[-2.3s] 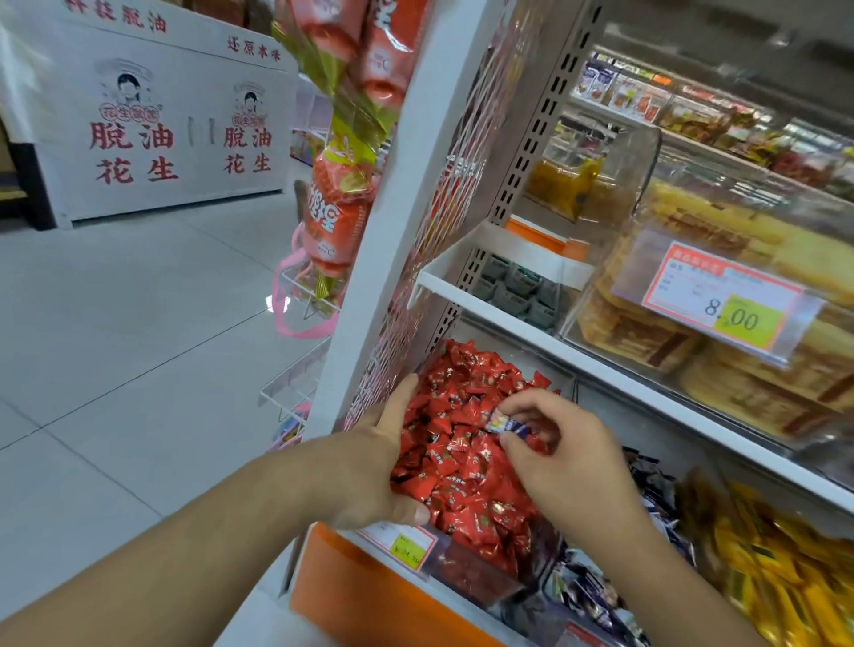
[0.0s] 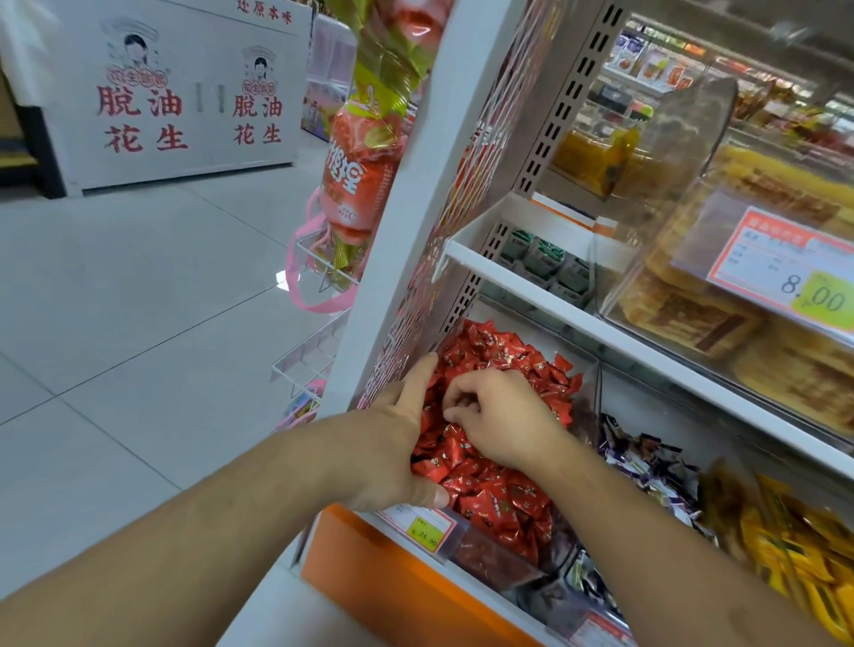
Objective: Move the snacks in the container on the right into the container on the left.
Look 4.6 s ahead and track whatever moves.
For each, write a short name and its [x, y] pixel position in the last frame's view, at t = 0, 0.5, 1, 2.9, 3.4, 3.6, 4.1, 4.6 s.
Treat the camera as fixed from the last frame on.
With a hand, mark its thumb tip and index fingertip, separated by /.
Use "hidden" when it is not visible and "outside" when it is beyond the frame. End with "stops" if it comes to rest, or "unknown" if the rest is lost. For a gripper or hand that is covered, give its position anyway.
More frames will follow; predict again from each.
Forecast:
white and purple wrapped candy: hidden [459, 424] [521, 415] hidden hidden hidden hidden hidden
white and purple wrapped candy: hidden hidden hidden hidden [489, 409] [488, 411] [546, 404] hidden
right hand: [448, 412]/[445, 415] [464, 421]/[454, 421] [538, 419]/[539, 418] [582, 423]/[564, 403] [496, 407]/[482, 394] [490, 414]/[477, 391] [546, 405]/[552, 406] [603, 458]/[592, 411]

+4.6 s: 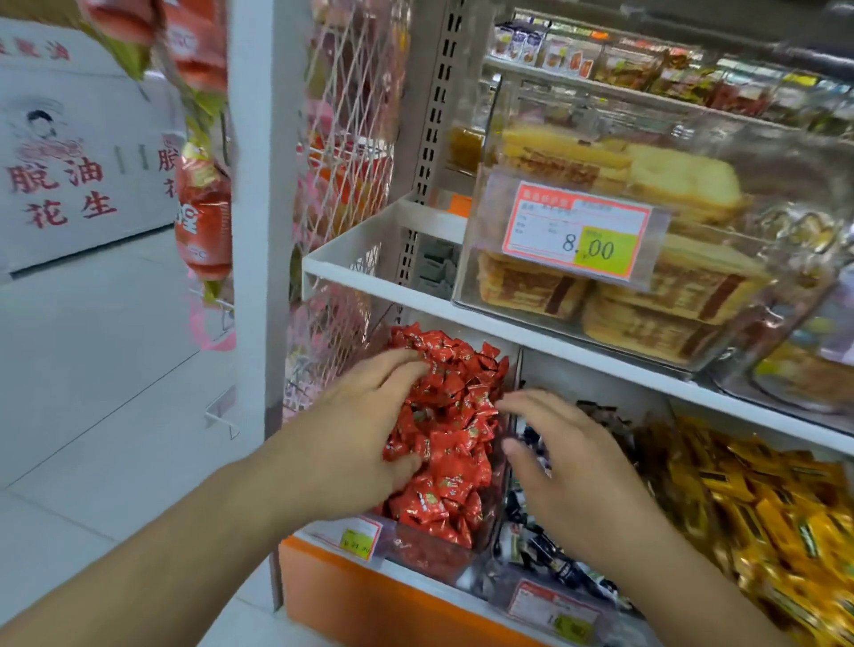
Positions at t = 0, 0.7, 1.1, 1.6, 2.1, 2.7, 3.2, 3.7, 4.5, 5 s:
white and purple wrapped candy: hidden hidden hidden hidden hidden hidden [420, 424] [418, 424] [429, 394] [626, 463]
left hand: [429, 455]/[429, 352] [416, 413]/[423, 415] [413, 415]/[423, 403] [407, 415]/[418, 405] [412, 412]/[423, 414] [411, 420]/[424, 405] [416, 405]/[429, 392] [410, 413]/[416, 415] [409, 392]/[417, 398] [447, 387]/[458, 381]
right hand: [505, 432]/[494, 390] [501, 445]/[489, 416] [501, 446]/[485, 418] [497, 446]/[481, 427] [500, 445]/[483, 423] [498, 446]/[481, 428] [498, 446]/[482, 427] [498, 446]/[482, 427] [499, 442]/[487, 404] [594, 447]/[580, 419]

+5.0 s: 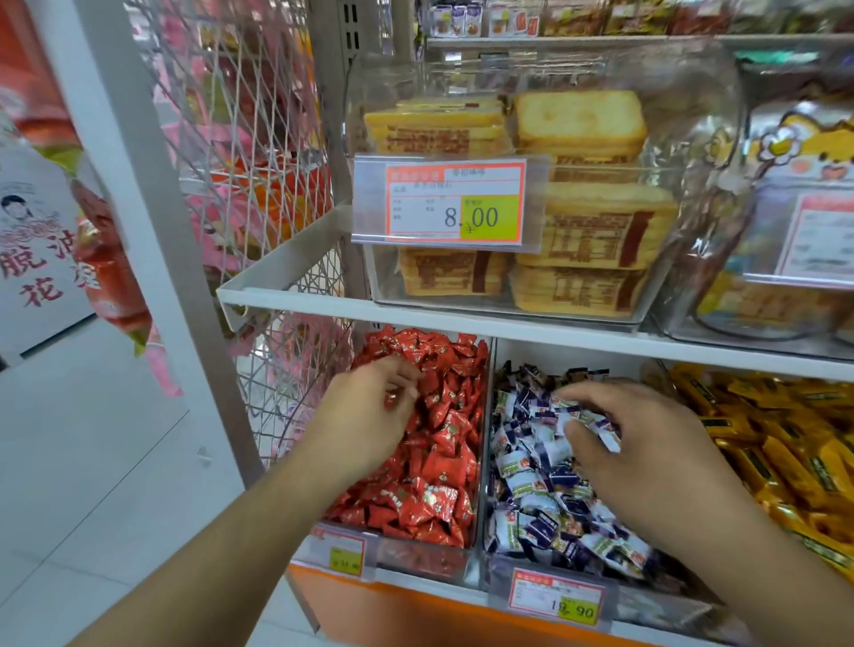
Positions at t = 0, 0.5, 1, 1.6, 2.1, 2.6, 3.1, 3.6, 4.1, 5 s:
white and purple wrapped candy: hidden [403, 388] [408, 381] [407, 379] [560, 426] hidden hidden hidden hidden hidden
left hand: [415, 386]/[425, 377] [397, 401]/[395, 415] [412, 376]/[402, 376] [401, 375]/[396, 383] [475, 408]/[474, 403] [440, 436]/[454, 405] [402, 424]/[410, 383] [404, 428]/[408, 435] [429, 419]/[435, 402] [439, 414]/[444, 422]
right hand: [565, 418]/[550, 392] [555, 438]/[540, 412] [552, 443]/[537, 426] [539, 440]/[524, 423] [569, 429]/[576, 434] [543, 442]/[529, 403] [531, 441]/[517, 409] [532, 442]/[516, 413] [531, 448]/[515, 423] [569, 427]/[571, 386]

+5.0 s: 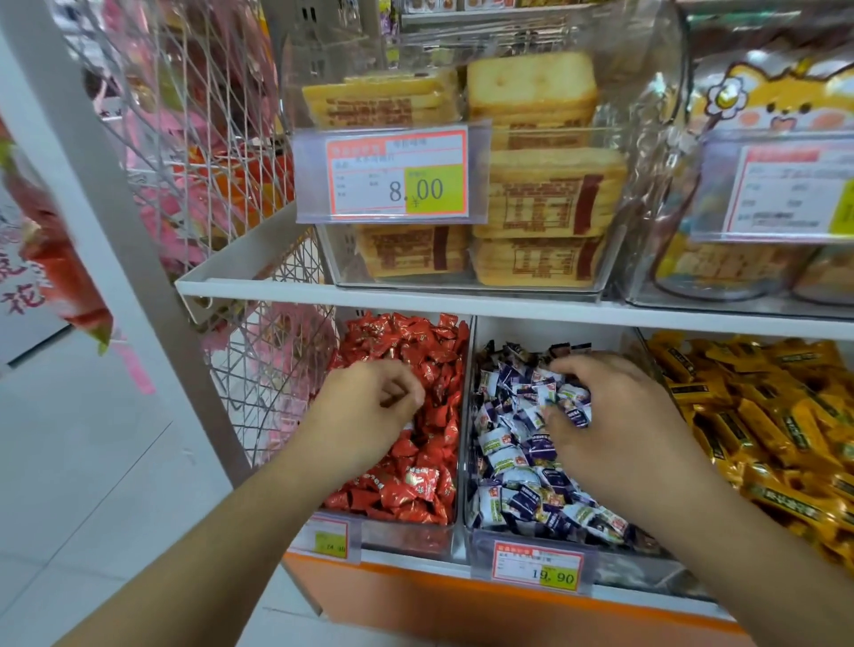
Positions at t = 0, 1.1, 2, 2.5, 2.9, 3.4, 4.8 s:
white and purple wrapped candy: [401, 424] [401, 424] [446, 400] [479, 383] hidden hidden hidden
left hand: [417, 397]/[422, 404] [412, 378]/[415, 359] [401, 417]/[410, 416] [466, 369]/[460, 367] [407, 419]/[408, 413] [381, 415]/[396, 410] [428, 422]/[429, 427]
right hand: [544, 402]/[547, 361] [500, 408]/[494, 384] [541, 411]/[535, 384] [474, 409]/[478, 381] [527, 407]/[527, 362] [524, 416]/[515, 388] [529, 408]/[532, 362]

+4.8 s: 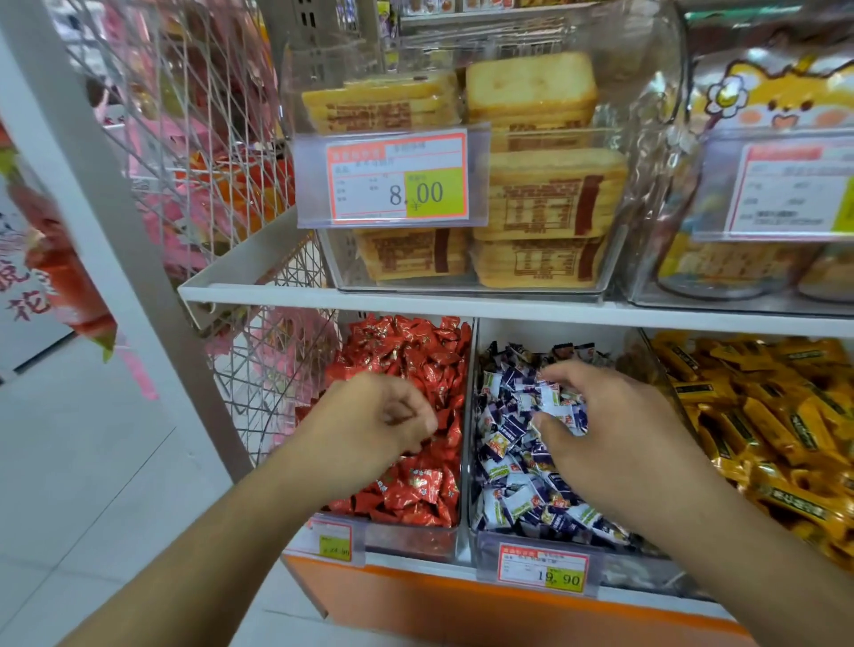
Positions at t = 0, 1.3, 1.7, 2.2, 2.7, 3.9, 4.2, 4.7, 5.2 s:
white and purple wrapped candy: hidden hidden hidden [404, 396] [514, 402] hidden hidden hidden hidden
left hand: [432, 424]/[432, 429] [401, 429]/[412, 416] [400, 432]/[398, 432] [380, 393]/[382, 393] [447, 399]/[447, 400] [397, 438]/[416, 426] [387, 435]/[412, 429] [393, 469]/[402, 438] [381, 434]/[398, 419]
right hand: [533, 409]/[535, 363] [524, 425]/[515, 412] [519, 427]/[515, 415] [516, 427]/[505, 418] [519, 411]/[516, 406] [459, 457]/[435, 441] stops

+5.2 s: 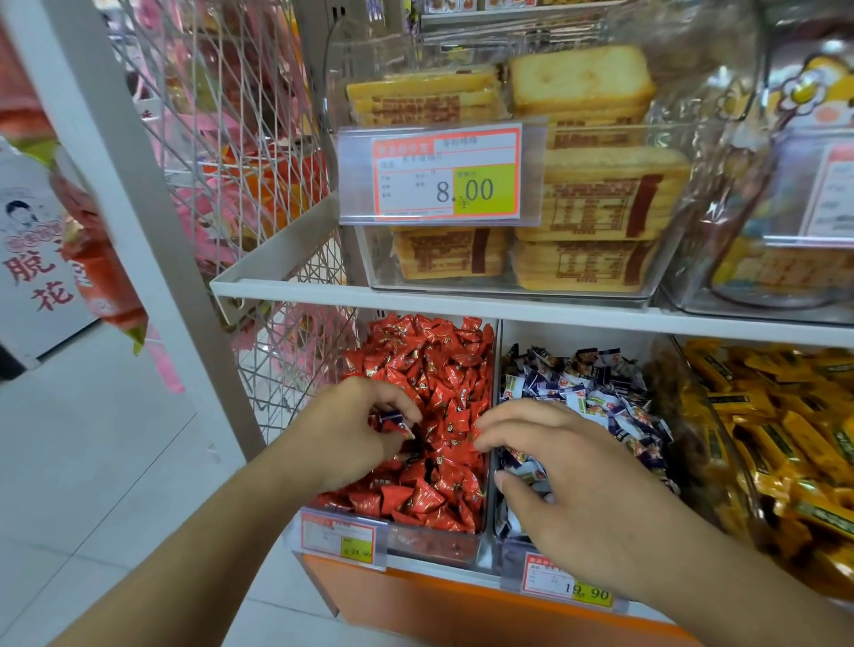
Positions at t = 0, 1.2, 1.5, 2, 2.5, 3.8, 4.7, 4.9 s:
left hand: [403, 436]/[421, 420] [416, 470]/[428, 432] [404, 466]/[426, 443] [383, 403]/[412, 368] [406, 471]/[426, 443] [466, 442]/[478, 370] [417, 410]/[430, 381] [478, 471]/[490, 416]
right hand: [493, 465]/[464, 446] [492, 453]/[472, 425] [489, 455]/[467, 434] [496, 460]/[472, 441] [501, 462]/[475, 442] [536, 435]/[521, 376] [521, 441]/[499, 398] [494, 455]/[471, 390]

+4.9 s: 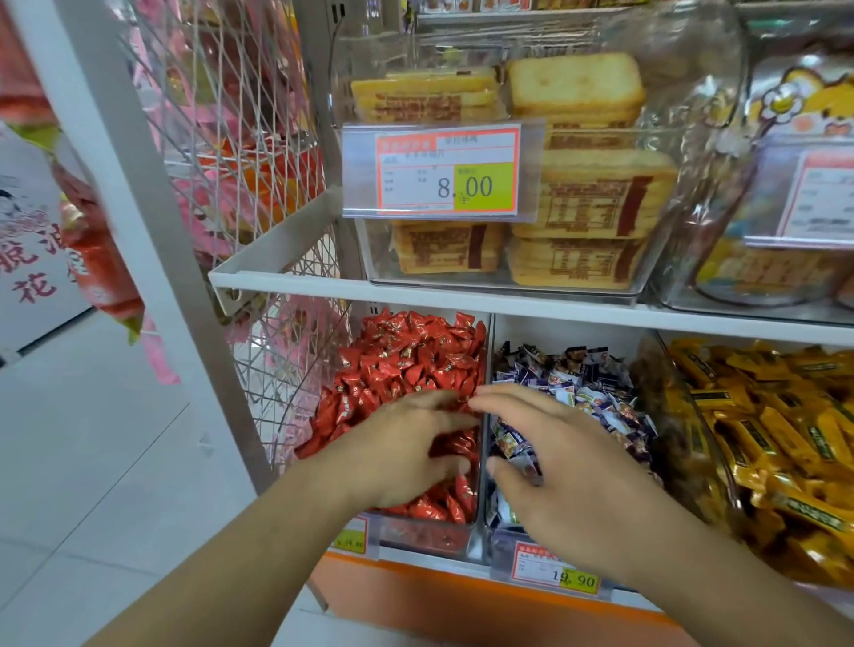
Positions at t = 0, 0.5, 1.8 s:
left hand: [470, 464]/[482, 411] [411, 412]/[431, 416] [403, 409]/[421, 378]
right hand: [487, 447]/[465, 384] [484, 459]/[462, 400] [485, 460]/[463, 402]

